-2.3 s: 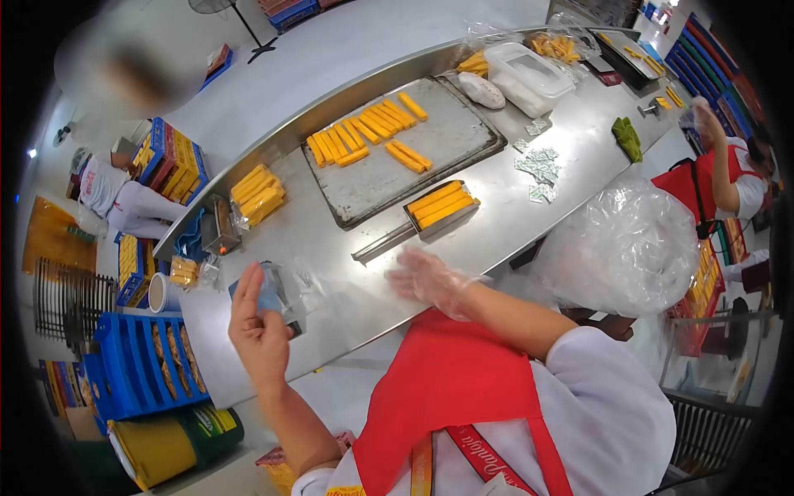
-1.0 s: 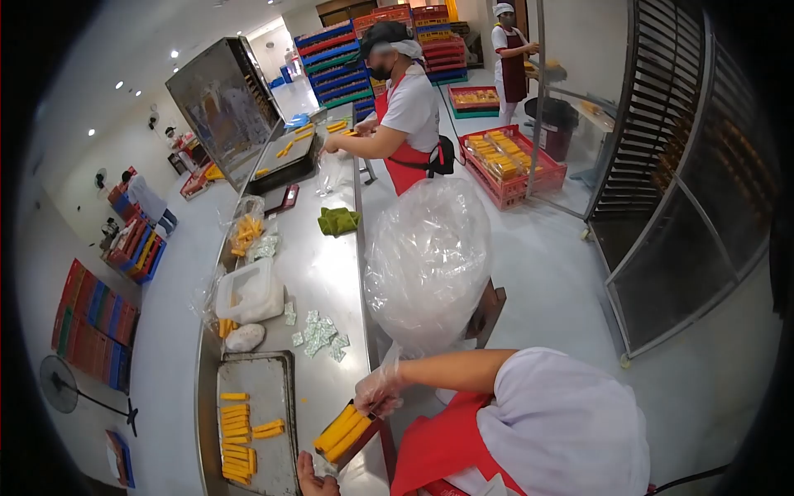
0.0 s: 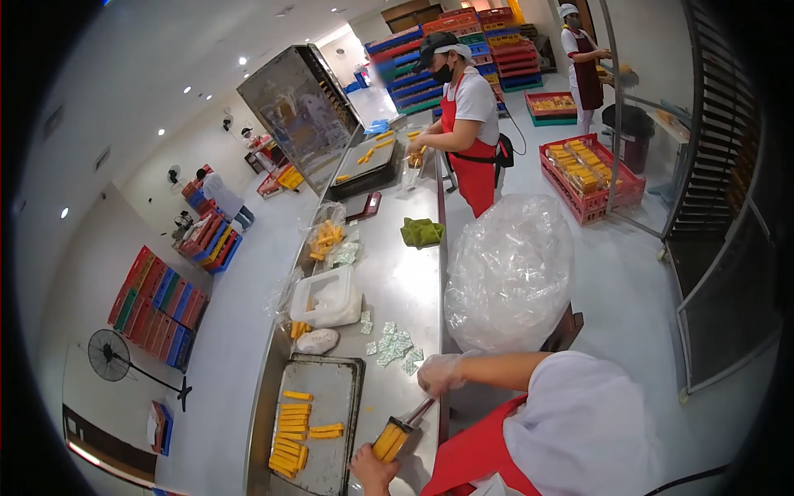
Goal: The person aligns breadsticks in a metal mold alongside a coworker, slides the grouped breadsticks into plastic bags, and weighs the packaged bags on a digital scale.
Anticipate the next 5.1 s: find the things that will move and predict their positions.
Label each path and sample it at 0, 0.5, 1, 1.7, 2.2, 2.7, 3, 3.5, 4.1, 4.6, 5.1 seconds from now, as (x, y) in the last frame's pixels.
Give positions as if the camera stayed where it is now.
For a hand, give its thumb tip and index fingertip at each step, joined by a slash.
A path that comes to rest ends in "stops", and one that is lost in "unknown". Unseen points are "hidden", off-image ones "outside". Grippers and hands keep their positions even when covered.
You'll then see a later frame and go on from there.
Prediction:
metal mold with handle: (397, 434) (400, 428) (393, 409) (365, 464) (366, 479) stops
clear plastic bag of breadsticks: (386, 446) (389, 444) (377, 467) outside outside stops
single breadstick: (326, 428) (326, 428) (326, 428) (326, 428) (326, 428) (319, 437) (318, 455) outside outside stops
left hand: (396, 460)/(373, 447) (401, 454)/(380, 442) (382, 482)/(364, 476) outside outside outside outside outside outside outside unknown
right hand: (442, 398)/(438, 390) (422, 400)/(415, 395) (406, 375)/(402, 372) (372, 429)/(376, 424) (332, 438)/(335, 425) (338, 438)/(332, 427) (328, 453)/(326, 442) outside outside outside outside

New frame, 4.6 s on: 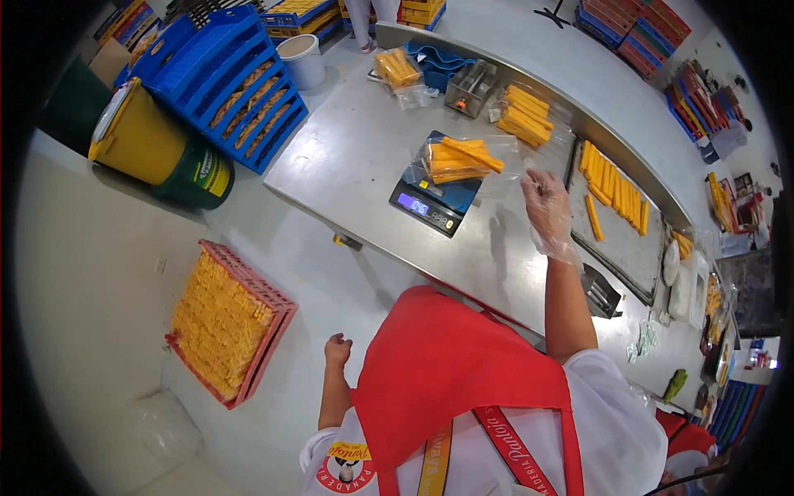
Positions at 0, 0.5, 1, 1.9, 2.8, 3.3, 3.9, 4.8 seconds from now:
metal mold with handle: (598, 293) (598, 293) (598, 293) (598, 293) (598, 293) (598, 293) (598, 293) (551, 237)
clear plastic bag of breadsticks: (458, 161) (458, 161) (471, 169) (535, 321) (573, 332) (565, 331) (557, 178) (530, 149)
single breadstick: (473, 154) (468, 152) (585, 203) (600, 286) (590, 325) (575, 326) hidden hidden
left hand: (351, 341)/(340, 335) (392, 203)/(359, 146) (455, 184)/(458, 147) (541, 309)/(540, 304) (583, 316)/(574, 317) (574, 331)/(573, 312) (546, 194)/(564, 157) (570, 271)/(563, 221)
right hand: (525, 182)/(530, 174) (482, 168)/(495, 158) (602, 216)/(599, 211) (622, 293)/(626, 283) (612, 332)/(612, 321) (605, 320)/(607, 317) (626, 326)/(622, 332) (631, 255)/(631, 254)

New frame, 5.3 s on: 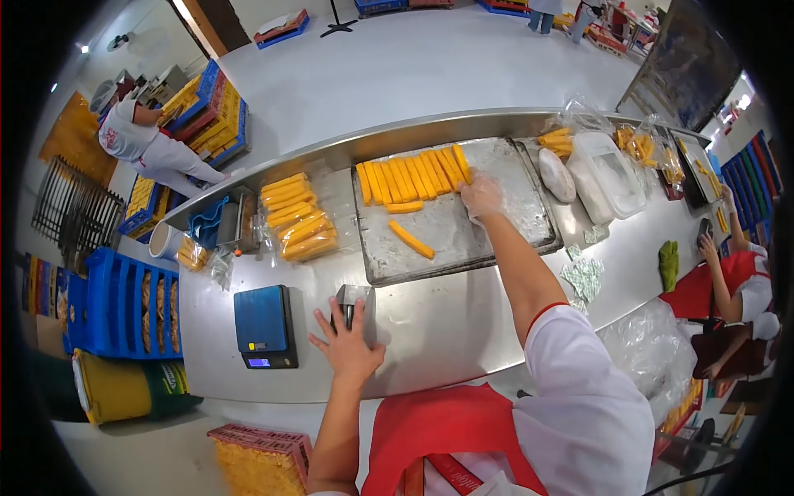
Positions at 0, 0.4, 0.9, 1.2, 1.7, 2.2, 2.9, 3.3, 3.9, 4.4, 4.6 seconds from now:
metal mold with handle: (354, 310) (366, 315) (427, 334) (463, 350) (437, 345) (377, 363) (372, 363) (381, 357) (382, 356) (388, 351) (395, 343)
bunch of breadsticks: (453, 166) (461, 171) (451, 332) (473, 353) (436, 352) (378, 369) (375, 366) (384, 360) (383, 355) (390, 351) (398, 343)
bunch of breadsticks: (433, 172) (433, 172) (433, 172) (433, 172) (433, 172) (433, 172) (433, 172) (433, 172) (428, 173) (466, 218) (465, 230)
left hand: (377, 352)/(358, 302) (370, 350)/(364, 326) (409, 363)/(411, 345) (434, 364)/(449, 342) (412, 367)/(418, 327) (372, 380)/(355, 349) (371, 375)/(345, 343) (382, 375)/(360, 337) (380, 375)/(360, 334) (385, 369)/(365, 329) (389, 360)/(374, 319)
right hand: (459, 183)/(471, 174) (467, 193)/(476, 176) (477, 333)/(473, 320) (492, 336)/(481, 338) (465, 322)/(461, 329) (391, 339)/(405, 348) (429, 327)/(426, 331) (427, 296)/(429, 298) (436, 186)/(446, 173) (477, 238)/(484, 221) (482, 250)/(491, 232)

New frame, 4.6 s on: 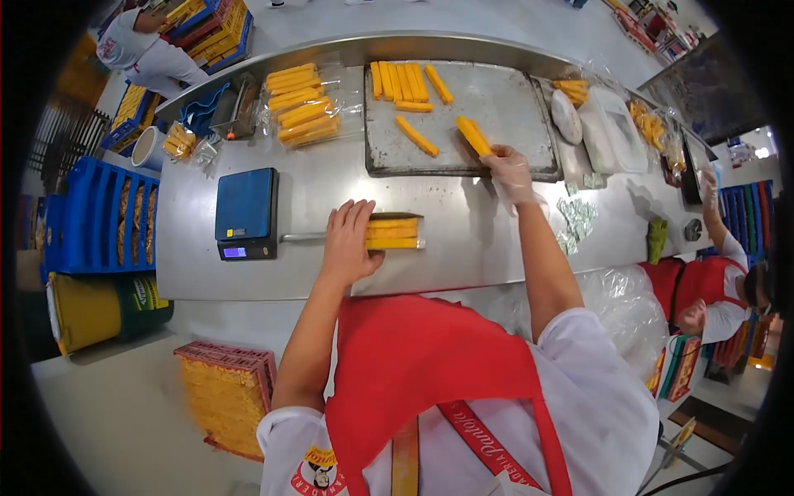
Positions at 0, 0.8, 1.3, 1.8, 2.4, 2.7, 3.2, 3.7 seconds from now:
metal mold with handle: (390, 232) (411, 223) (411, 217) (411, 219) (411, 226) (415, 223) (440, 227) (423, 225)
bunch of breadsticks: (474, 136) (415, 224) (415, 222) (416, 224) (416, 226) hidden hidden hidden
bunch of breadsticks: (418, 83) (418, 83) (418, 83) (414, 78) (455, 110) (446, 223) (441, 226) (428, 224)
left hand: (377, 254)/(370, 204) (404, 252)/(401, 196) (402, 250)/(403, 194) (404, 249)/(403, 193) (401, 248)/(401, 197) (406, 248)/(399, 189) (429, 248)/(412, 186) (395, 251)/(370, 193)
right hand: (488, 159)/(499, 146) (461, 127)/(462, 126) (430, 99)/(435, 102) (412, 89)/(428, 86) (469, 131)/(471, 122) (477, 235)/(469, 208) (459, 239)/(464, 205) (570, 245)/(571, 243)

